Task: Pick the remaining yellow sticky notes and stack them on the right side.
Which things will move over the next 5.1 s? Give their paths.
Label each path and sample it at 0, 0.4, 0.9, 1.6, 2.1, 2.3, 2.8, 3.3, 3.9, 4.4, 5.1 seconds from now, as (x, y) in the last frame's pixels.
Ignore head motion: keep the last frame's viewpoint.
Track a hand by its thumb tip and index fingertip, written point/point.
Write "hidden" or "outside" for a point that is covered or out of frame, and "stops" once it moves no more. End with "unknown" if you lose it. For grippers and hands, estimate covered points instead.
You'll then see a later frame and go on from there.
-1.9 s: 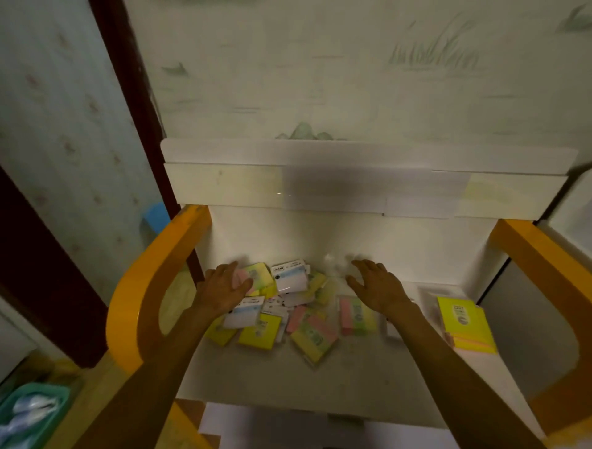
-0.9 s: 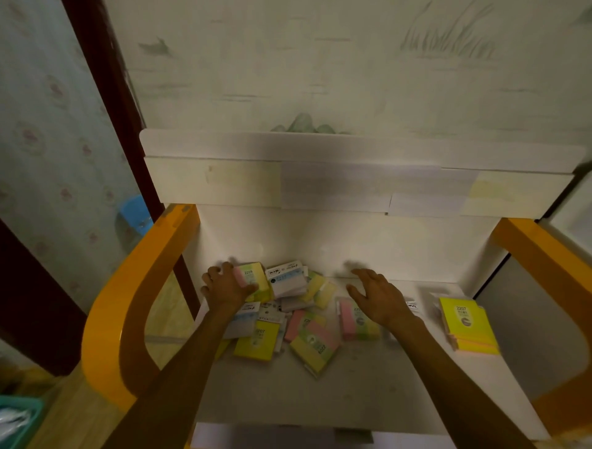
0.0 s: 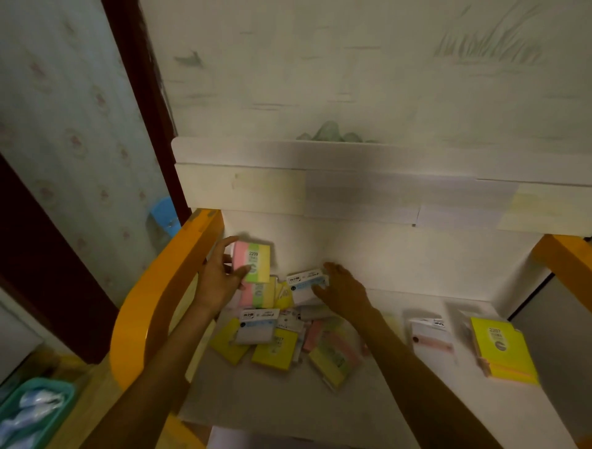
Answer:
pink, green and yellow striped sticky note pack: (252, 262) (249, 264) (254, 267) (338, 278) (365, 284) (370, 286) (385, 296) (385, 327) (382, 332) stops
white and blue sticky note pack: (305, 286) (304, 284) (316, 285) (435, 302) (430, 336) (431, 338) stops
left hand: (249, 266)/(240, 238) (247, 269)/(237, 240) (254, 274)/(242, 243) (333, 287)/(324, 256) (359, 291)/(349, 259) (365, 292)/(354, 260) (380, 302)/(371, 271) (382, 330)/(368, 301) (324, 290)/(311, 259) (263, 306)/(246, 278) (274, 335)/(251, 303)
right hand: (313, 284)/(326, 263) (292, 295)/(322, 269) (324, 285)/(327, 264) (448, 313)/(456, 290) (441, 343)/(452, 332) (442, 342)/(458, 335) (456, 308)/(459, 283) (469, 296)/(472, 270) (417, 293)/(421, 268) (346, 295)/(351, 273) (333, 309)/(336, 286)

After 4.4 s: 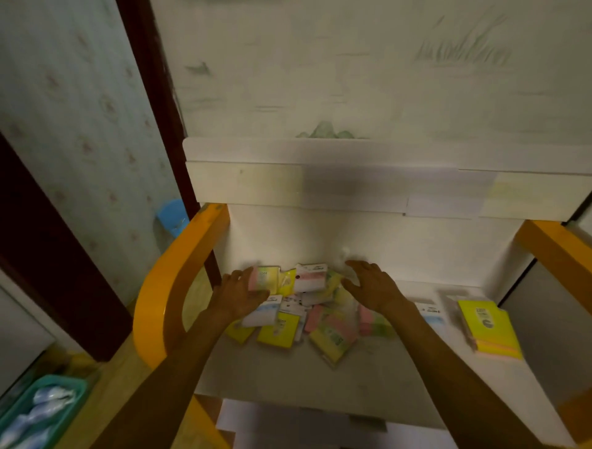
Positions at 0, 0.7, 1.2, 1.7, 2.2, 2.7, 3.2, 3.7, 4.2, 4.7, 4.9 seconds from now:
white and blue sticky note pack: (264, 311) (267, 305) (255, 289) (255, 276) (279, 270) (340, 271) (371, 276) (423, 302) (434, 317) (427, 319) (427, 319)
white and pink sticky note pack: (311, 278) (311, 278) (311, 278) (307, 276) (336, 269) (426, 295) (433, 319) (446, 326) hidden hidden hidden
left hand: (267, 291)/(251, 266) (278, 317)/(255, 289) (256, 292)/(247, 271) (253, 279)/(245, 256) (277, 274)/(269, 253) (335, 273)/(328, 250) (366, 280)/(359, 256) (419, 303)/(412, 280) (425, 307)/(409, 282) (338, 297)/(327, 276) (295, 302)/(285, 282)
right hand: (342, 279)/(347, 259) (331, 292)/(334, 272) (326, 285)/(335, 268) (304, 281)/(326, 260) (344, 273)/(348, 249) (432, 299)/(440, 277) (441, 316)/(450, 300) (465, 301)/(463, 281) (474, 295)/(473, 275) (405, 290)/(404, 271) (371, 290)/(371, 272)

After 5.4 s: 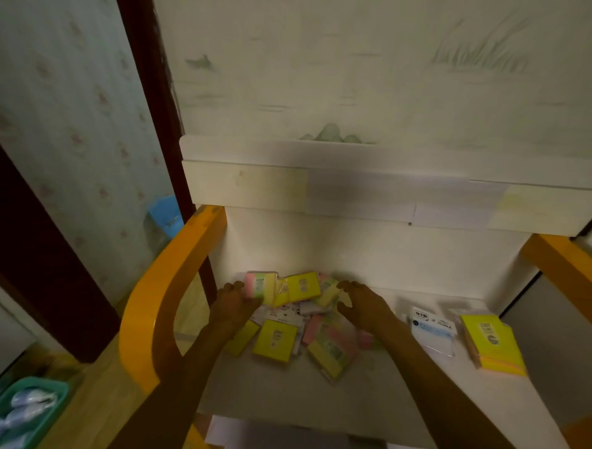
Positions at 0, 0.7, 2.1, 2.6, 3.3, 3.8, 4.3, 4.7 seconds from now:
pink, green and yellow striped sticky note pack: (261, 286) (260, 282) (259, 280) (307, 277) (404, 286) (427, 293) (441, 295) (401, 298)
yellow sticky note pack: (302, 287) (302, 287) (305, 286) (377, 281) (492, 314) (502, 331) (497, 332) (497, 332)
left hand: (263, 297)/(243, 288) (253, 282)/(246, 264) (252, 284)/(246, 256) (298, 282)/(295, 253) (397, 291)/(395, 257) (424, 300)/(417, 265) (439, 302)/(429, 268) (400, 304)/(389, 273)
right hand: (337, 300)/(338, 282) (335, 299)/(336, 280) (316, 287)/(322, 276) (390, 290)/(393, 267) (510, 324)/(503, 302) (519, 336)/(512, 316) (510, 320)/(508, 299) (488, 311)/(482, 291)

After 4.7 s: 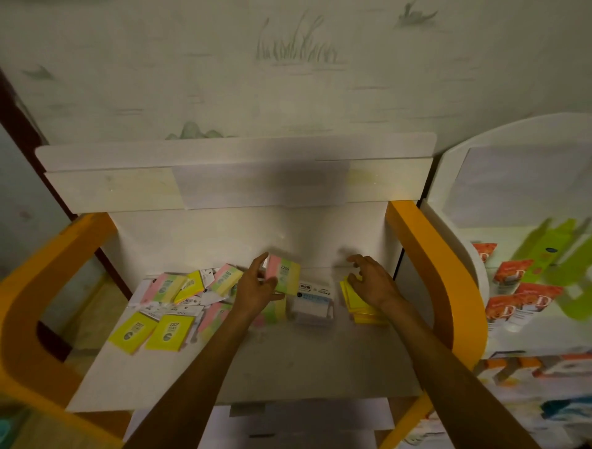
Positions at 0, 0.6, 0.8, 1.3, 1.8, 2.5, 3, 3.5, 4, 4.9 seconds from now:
pink, green and yellow striped sticky note pack: (282, 275) (264, 292) stops
pink, green and yellow striped sticky note pack: (164, 288) (164, 288) (164, 288) (164, 288) (164, 288) (158, 284) (133, 273) (135, 273) (152, 272) (230, 268)
yellow sticky note pack: (190, 286) (190, 286) (190, 286) (190, 286) (190, 286) (190, 286) (185, 284) (188, 281) (208, 266) (300, 270)
left hand: (274, 280)/(267, 254) (253, 285)/(243, 265) (228, 277)/(221, 258) (157, 283)/(148, 266) (168, 291)/(152, 281) (153, 288)/(147, 271) (125, 277)/(115, 256) (127, 276)/(115, 254) (145, 275)/(134, 250) (221, 273)/(215, 246)
right hand: (350, 274)/(348, 258) (321, 270)/(321, 252) (301, 270)/(303, 252) (233, 274)/(238, 255) (213, 277)/(216, 260) (200, 282)/(207, 269) (171, 291)/(199, 278) (172, 297)/(199, 274) (198, 287)/(208, 249) (300, 295)/(300, 252)

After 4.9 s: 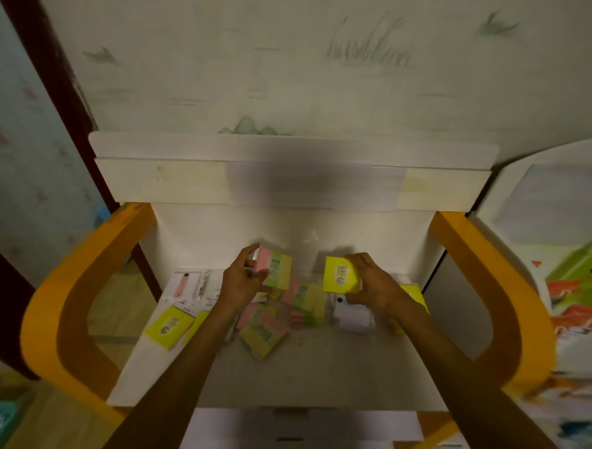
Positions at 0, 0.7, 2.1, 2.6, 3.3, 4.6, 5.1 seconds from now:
pink, green and yellow striped sticky note pack: (274, 268) (309, 292) (307, 299) stops
yellow sticky note pack: (341, 275) (379, 269) (401, 298) (412, 301) stops
yellow sticky note pack: (170, 326) (170, 326) (170, 326) (170, 326) (170, 326) (172, 296) (185, 289)
yellow sticky note pack: (197, 326) (197, 326) (197, 326) (197, 326) (197, 326) (206, 330) (227, 311)
left hand: (266, 273)/(260, 246) (306, 292)/(294, 275) (333, 278)/(318, 254) (270, 276)/(257, 255) (185, 315)/(175, 287) (164, 294)/(170, 270) (179, 290)/(179, 267)
right hand: (346, 301)/(345, 257) (384, 294)/(383, 252) (406, 306)/(402, 271) (345, 277)/(349, 256) (271, 292)/(274, 271) (207, 352)/(220, 307) (228, 334)/(233, 290)

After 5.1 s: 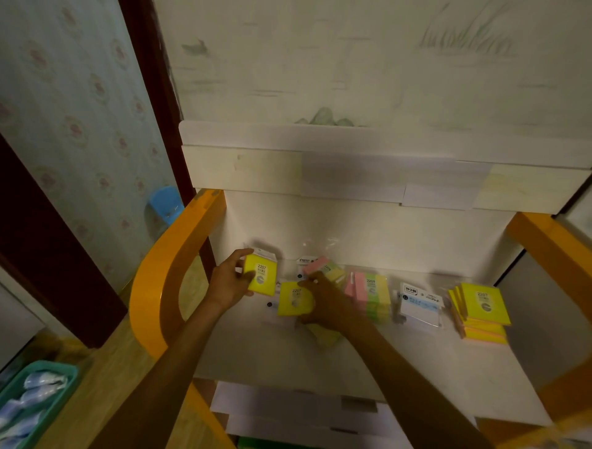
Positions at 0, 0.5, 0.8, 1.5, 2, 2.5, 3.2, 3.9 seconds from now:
yellow sticky note pack: (260, 273) (302, 267) (342, 263) (405, 267) (418, 273) (473, 285) (486, 296) (486, 297)
yellow sticky note pack: (296, 298) (379, 264) (417, 267) (486, 288) (488, 294) (498, 298) hidden hidden
left hand: (253, 274)/(253, 252) (293, 268)/(292, 246) (330, 263)/(330, 241) (390, 265)/(392, 243) (405, 271)/(404, 249) (461, 285)/(457, 262) (454, 283)/(440, 262) (318, 263)/(307, 244)
right hand: (297, 320)/(299, 278) (385, 291)/(385, 253) (424, 294)/(422, 256) (493, 315)/(493, 277) (496, 311)/(493, 279) (512, 283)/(505, 260) (494, 284)/(490, 263) (403, 270)/(401, 253)

